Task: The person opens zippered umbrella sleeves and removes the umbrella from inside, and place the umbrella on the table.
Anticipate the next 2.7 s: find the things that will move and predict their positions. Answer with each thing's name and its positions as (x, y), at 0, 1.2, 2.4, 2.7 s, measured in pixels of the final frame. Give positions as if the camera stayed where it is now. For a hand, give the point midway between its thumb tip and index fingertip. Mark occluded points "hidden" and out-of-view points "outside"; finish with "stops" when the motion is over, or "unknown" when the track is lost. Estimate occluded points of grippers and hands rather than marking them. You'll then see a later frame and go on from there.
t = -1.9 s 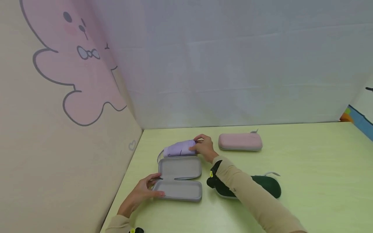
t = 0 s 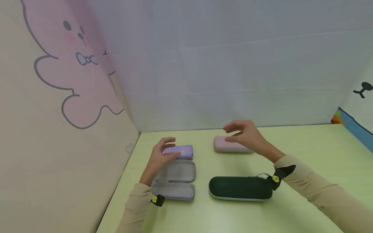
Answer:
left hand: (177, 146) (208, 137) (222, 144) (222, 144)
right hand: (223, 135) (252, 130) (247, 135) (246, 135)

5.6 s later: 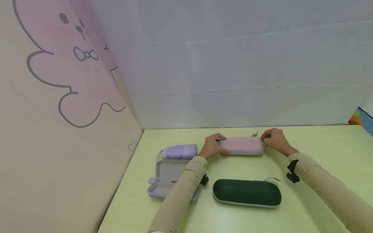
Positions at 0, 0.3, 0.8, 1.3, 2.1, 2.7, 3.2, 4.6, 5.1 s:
right hand: (262, 140) (264, 141) (265, 143) (265, 144) (265, 147) (266, 150) (265, 152) (263, 156) (259, 157)

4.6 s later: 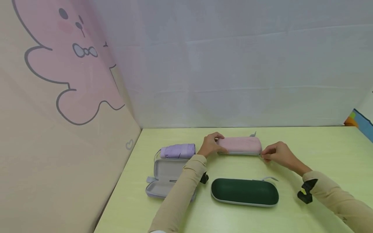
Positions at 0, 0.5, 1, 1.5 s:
right hand: (261, 156) (257, 156) (254, 157) (252, 156)

